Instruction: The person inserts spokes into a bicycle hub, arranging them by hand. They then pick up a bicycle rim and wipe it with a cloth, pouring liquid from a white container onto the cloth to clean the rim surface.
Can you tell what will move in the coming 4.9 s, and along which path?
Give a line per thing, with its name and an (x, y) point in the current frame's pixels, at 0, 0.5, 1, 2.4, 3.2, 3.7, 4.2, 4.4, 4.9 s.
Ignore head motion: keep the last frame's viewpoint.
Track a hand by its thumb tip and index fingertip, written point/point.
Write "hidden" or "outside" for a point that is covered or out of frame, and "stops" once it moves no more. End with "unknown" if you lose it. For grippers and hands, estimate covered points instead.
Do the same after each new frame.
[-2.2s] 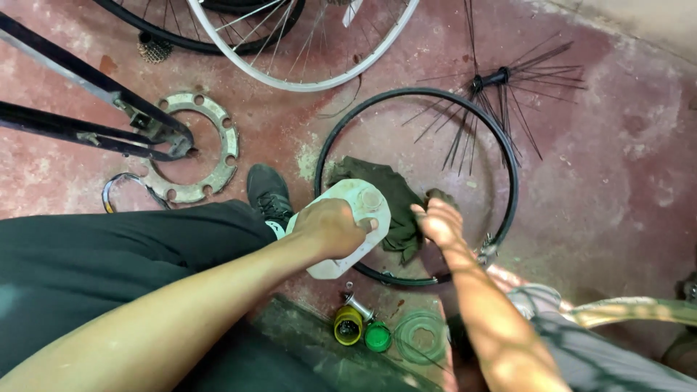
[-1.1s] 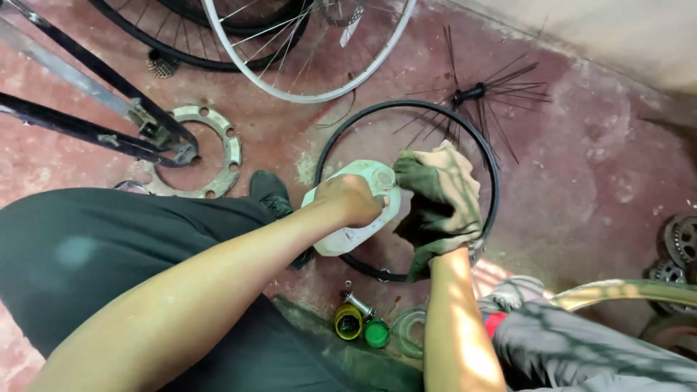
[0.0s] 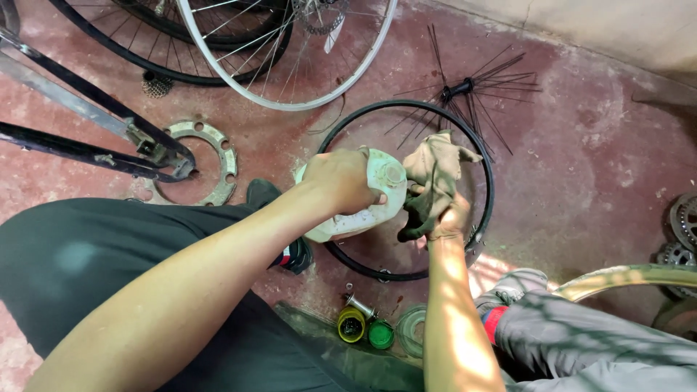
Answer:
white plastic jug: (351, 197) (341, 197) (332, 192) (322, 192) (318, 194) (323, 193) (334, 203) stops
dark olive cloth rag: (432, 183) (414, 184) (399, 184) (395, 204) (392, 206) (391, 209) (399, 197) stops
left hand: (382, 197)/(360, 153) (382, 193)/(360, 171) (380, 197)/(359, 168) (364, 210)/(364, 179) (357, 210)/(352, 183) (366, 211)/(357, 184) (375, 211)/(360, 184) (374, 210)/(353, 184) (373, 207)/(347, 180)
right hand: (455, 174)/(435, 172) (427, 187)/(412, 188) (417, 174)/(404, 179) (394, 176)/(397, 181) (390, 176)/(393, 186) (390, 178)/(390, 186) (400, 173)/(395, 179) (399, 176)/(395, 180) (409, 172)/(400, 178)

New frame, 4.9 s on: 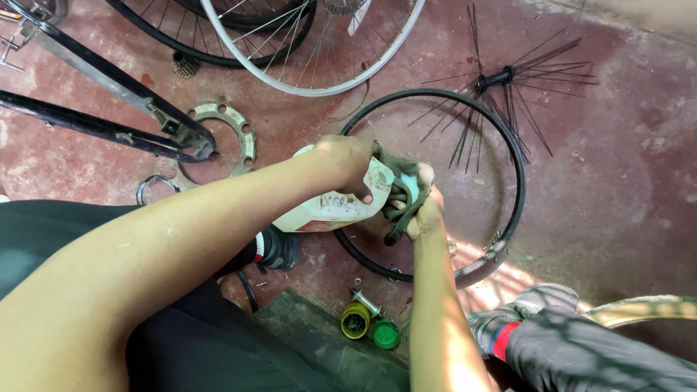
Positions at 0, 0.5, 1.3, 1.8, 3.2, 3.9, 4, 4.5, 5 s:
white plastic jug: (332, 193) (334, 186) (333, 185) (337, 186) (340, 187) (346, 185) (347, 185) (347, 186) (351, 189)
dark olive cloth rag: (405, 192) (410, 193) (418, 196) (420, 196) (418, 196) (422, 194) stops
left hand: (372, 204)/(349, 173) (370, 198)/(349, 170) (375, 203)/(365, 171) (384, 203)/(376, 171) (385, 209)/(381, 177) (390, 206)/(384, 175) (391, 207)/(384, 176) (390, 208)/(395, 164) (392, 203)/(381, 172)
right hand: (419, 169)/(408, 175) (424, 167)/(421, 173) (425, 165)/(420, 172) (423, 166)/(416, 173) (429, 161)/(421, 173) (438, 158)/(432, 167) (433, 151)/(427, 161) (442, 161)/(435, 170) (437, 163)/(432, 169)

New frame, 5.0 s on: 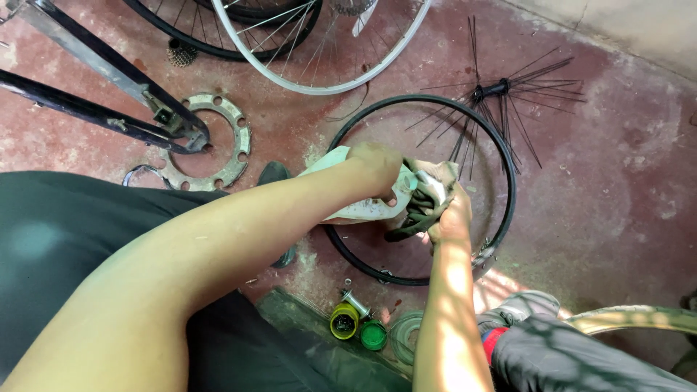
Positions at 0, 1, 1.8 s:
dark olive cloth rag: (427, 197) (410, 185) (411, 187)
left hand: (394, 203)/(384, 172) (381, 199)/(361, 171) (377, 197)/(357, 177)
right hand: (441, 166)/(436, 171) (426, 146)/(407, 157) (428, 146)/(406, 154)

